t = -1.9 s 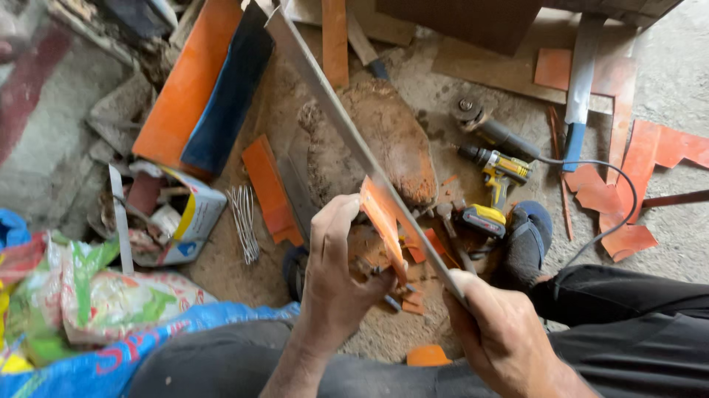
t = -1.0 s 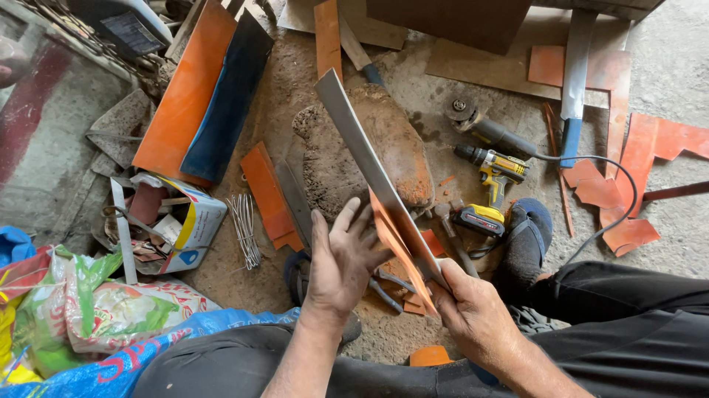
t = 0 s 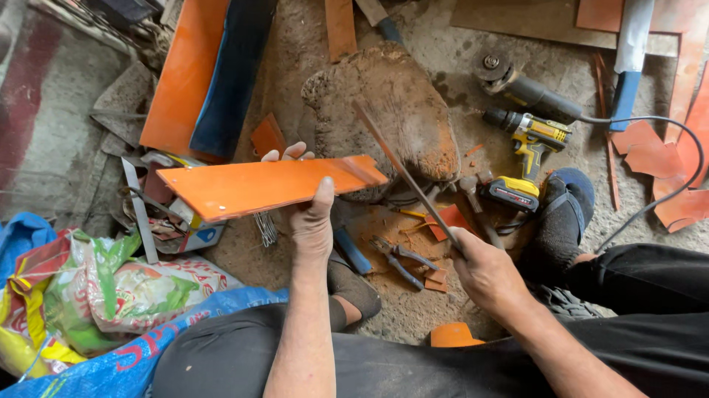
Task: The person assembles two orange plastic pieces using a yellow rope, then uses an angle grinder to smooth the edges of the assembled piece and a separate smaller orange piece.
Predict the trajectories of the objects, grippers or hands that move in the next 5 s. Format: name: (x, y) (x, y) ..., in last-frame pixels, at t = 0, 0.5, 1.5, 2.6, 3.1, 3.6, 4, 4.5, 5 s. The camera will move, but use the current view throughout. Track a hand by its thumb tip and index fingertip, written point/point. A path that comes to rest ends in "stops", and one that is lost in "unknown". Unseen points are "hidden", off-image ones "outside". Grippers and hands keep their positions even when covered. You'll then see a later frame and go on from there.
machete with blue handle: (412, 182) (385, 191) (387, 189) (382, 188) (413, 200) (472, 108) (626, 58) (624, 31) (646, 63)
long notched orange plastic sheath: (271, 186) (266, 186) (274, 187) (276, 186) (275, 188) (279, 189) (276, 188) (279, 178) (283, 162)
left hand: (329, 181)/(278, 150) (326, 184)/(281, 153) (345, 184)/(298, 156) (349, 182)/(320, 158) (345, 183)/(300, 153) (336, 183)/(293, 158) (315, 175)/(284, 171) (314, 118)/(302, 122) (282, 170)/(310, 141)
right hand: (452, 252)/(447, 235) (442, 255)/(439, 237) (444, 255)/(439, 238) (445, 255)/(440, 239) (452, 248)/(450, 236) (501, 167)/(505, 160) (619, 103)/(636, 103) (629, 63)/(650, 62) (628, 81)/(640, 72)

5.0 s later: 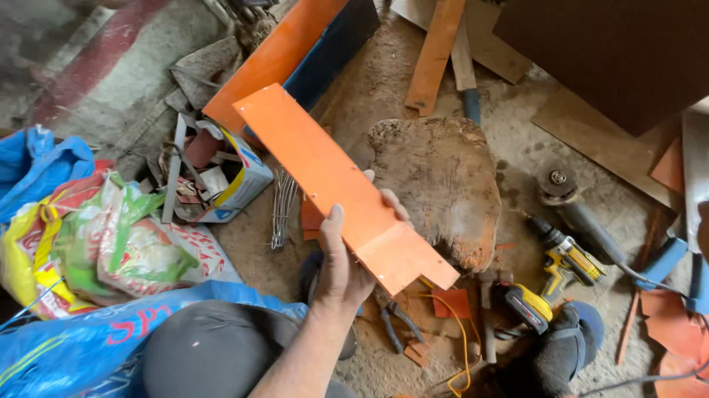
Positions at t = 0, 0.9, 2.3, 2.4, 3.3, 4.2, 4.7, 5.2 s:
long notched orange plastic sheath: (338, 188) (259, 249) (241, 237) (234, 234) (358, 294) (419, 383) (426, 381) (444, 353)
small square orange plastic piece: (451, 303) (451, 303) (473, 298) (500, 287) (501, 318) (494, 367) (496, 376) (463, 374)
knotted yellow rope: (463, 332) (463, 332) (454, 357) (462, 355) outside (568, 343) (506, 320) (451, 315)
left hand: (338, 200)/(370, 174) (252, 334)/(319, 279) (237, 292)/(306, 256) (245, 297)/(309, 258) (413, 342)/(430, 310) (435, 343)/(440, 312) (444, 331)/(464, 304) (439, 324)/(445, 316)
right hand: (666, 220)/(679, 216) (371, 375)/(374, 329) (473, 288)/(472, 280) (511, 284)/(508, 274) (489, 354)/(500, 309) (515, 389)/(521, 342) (490, 363)/(491, 328) (460, 377)/(469, 350)

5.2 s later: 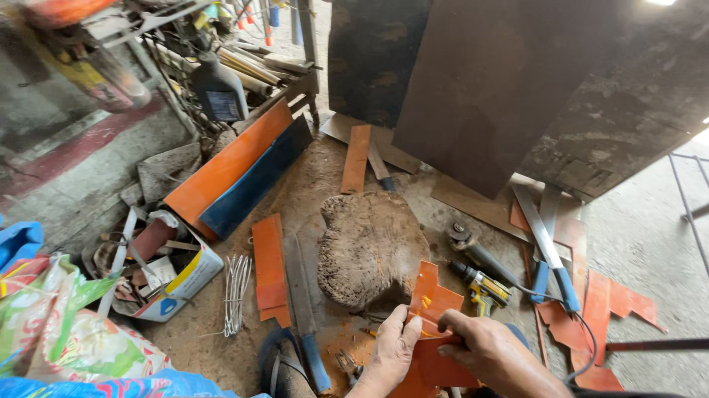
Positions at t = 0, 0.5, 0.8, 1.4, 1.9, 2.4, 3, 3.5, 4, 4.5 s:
long notched orange plastic sheath: (427, 348) (429, 330) (413, 383) (405, 371) (409, 370) (409, 368) (410, 369) (416, 362) (415, 365) (415, 368)
small square orange plastic piece: (445, 363) (443, 346) (449, 351) (453, 339) (447, 331) (440, 331) (434, 333) (435, 331) (423, 327) (419, 327)
knotted yellow rope: (424, 315) (406, 310) (405, 304) (403, 309) (406, 307) (403, 306) (396, 299) (393, 300) (388, 294) (392, 294)
left hand: (418, 320)/(420, 320) (430, 330)/(430, 315) (420, 323)/(428, 332) (406, 308)/(412, 314) (412, 312)/(420, 319) (413, 313)/(424, 320) (406, 311)/(418, 326) (411, 314)/(426, 320) (414, 318)/(420, 318) (408, 315)/(417, 305)
right hand: (444, 352)/(444, 331) (449, 340)/(446, 324) (455, 346)/(454, 334) (467, 336)/(466, 322) (460, 325)/(466, 314) (460, 327)/(463, 317) (453, 329)/(463, 320) (454, 327)/(465, 322) (459, 334)/(455, 325) (459, 339)/(457, 329)

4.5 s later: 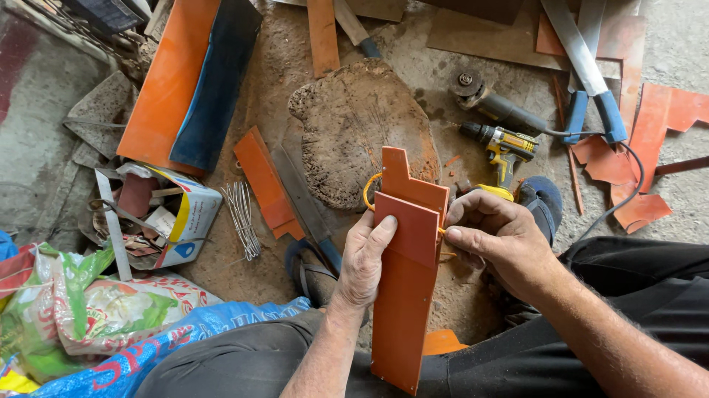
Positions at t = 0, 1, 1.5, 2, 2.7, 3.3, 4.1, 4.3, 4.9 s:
long notched orange plastic sheath: (407, 274) (406, 272) (399, 278) (400, 279) (412, 280) (404, 283) (404, 265) (397, 278) (392, 289)
small square orange plastic piece: (405, 229) (406, 234) (391, 230) (394, 225) (416, 240) (435, 239) (436, 230) (430, 231) (392, 244)
knotted yellow rope: (368, 199) (364, 207) (419, 237) (431, 234) (361, 216) (390, 230) (407, 221) (389, 221) (340, 220)
left hand: (389, 221)/(402, 203) (391, 228)/(400, 214) (375, 215)/(394, 195) (379, 217)/(391, 197) (406, 242)/(407, 223) (428, 254)/(435, 232) (418, 250)/(418, 230) (417, 253)/(422, 234) (385, 240)/(400, 226)
right hand: (454, 234)/(452, 221) (464, 218)/(449, 211) (437, 253)/(430, 235) (448, 243)/(445, 234) (445, 236)/(436, 218) (469, 232)/(457, 219) (471, 225)/(462, 210) (466, 226)/(456, 209) (438, 258)/(439, 252)

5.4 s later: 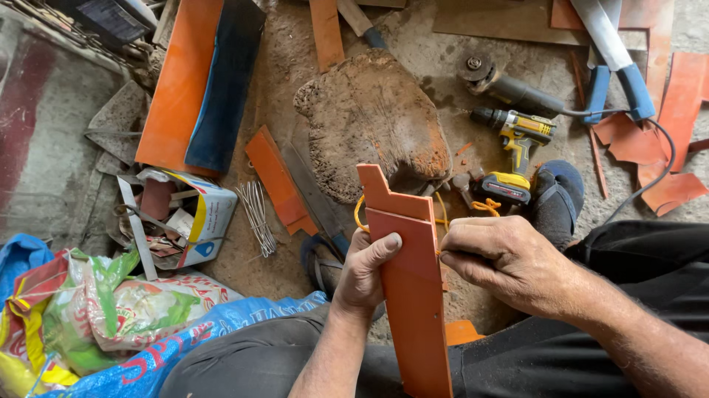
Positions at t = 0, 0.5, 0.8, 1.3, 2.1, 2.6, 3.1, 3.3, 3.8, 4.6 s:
long notched orange plastic sheath: (412, 287) (411, 285) (407, 285) (425, 278) (448, 282) (419, 280) (414, 279) (418, 279) (417, 279) (405, 287)
small square orange plastic piece: (402, 243) (399, 243) (398, 246) (425, 231) (461, 211) (418, 233) (401, 237) (404, 240) (402, 241) (386, 242)
knotted yellow rope: (441, 249) (440, 253) (451, 250) (389, 212) (492, 238) (370, 228) (360, 227) (358, 229) (356, 224) (434, 252)
left hand: (392, 236)/(408, 224) (391, 239)/(406, 224) (392, 239)/(409, 228) (435, 241)/(438, 235) (443, 241)/(433, 227) (416, 230)/(424, 213) (394, 231)/(408, 218) (399, 237)/(410, 221) (404, 242)/(414, 221) (385, 241)/(397, 218)
right hand: (446, 263)/(449, 255) (450, 261)/(460, 254) (477, 267)/(486, 261) (441, 237)/(429, 190) (379, 275)/(355, 261) (443, 194)/(452, 171) (439, 254)/(439, 244) (435, 256)/(426, 237) (435, 255)/(420, 234) (465, 264)/(478, 263)

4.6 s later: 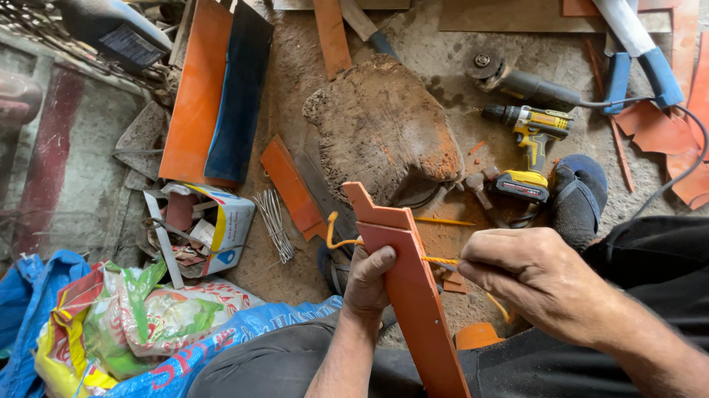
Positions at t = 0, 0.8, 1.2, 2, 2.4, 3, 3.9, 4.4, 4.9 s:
long notched orange plastic sheath: (412, 296) (439, 295) (432, 274) (428, 270) (434, 267) (437, 269) (421, 298) (409, 291) (408, 289)
small square orange plastic piece: (391, 252) (468, 251) (468, 248) (468, 243) (473, 243) (477, 247) (450, 238) (390, 245) (386, 248)
knotted yellow rope: (438, 261) (400, 327) (425, 336) (418, 317) (423, 320) (428, 320) (396, 267) (430, 243) (428, 261)
left hand: (390, 251)/(402, 228) (462, 280)/(453, 258) (442, 275)/(439, 261) (433, 270)/(439, 248) (441, 272)/(443, 254) (443, 275)/(445, 251) (429, 257)/(448, 230) (371, 239)/(397, 216) (370, 243)/(395, 229)
right hand: (466, 274)/(480, 272) (492, 243)/(473, 211) (500, 232)/(492, 214) (503, 235)/(486, 200) (510, 231)/(494, 200) (516, 233)/(505, 214) (482, 237)/(471, 196) (429, 276)/(415, 247) (429, 292)/(415, 263)

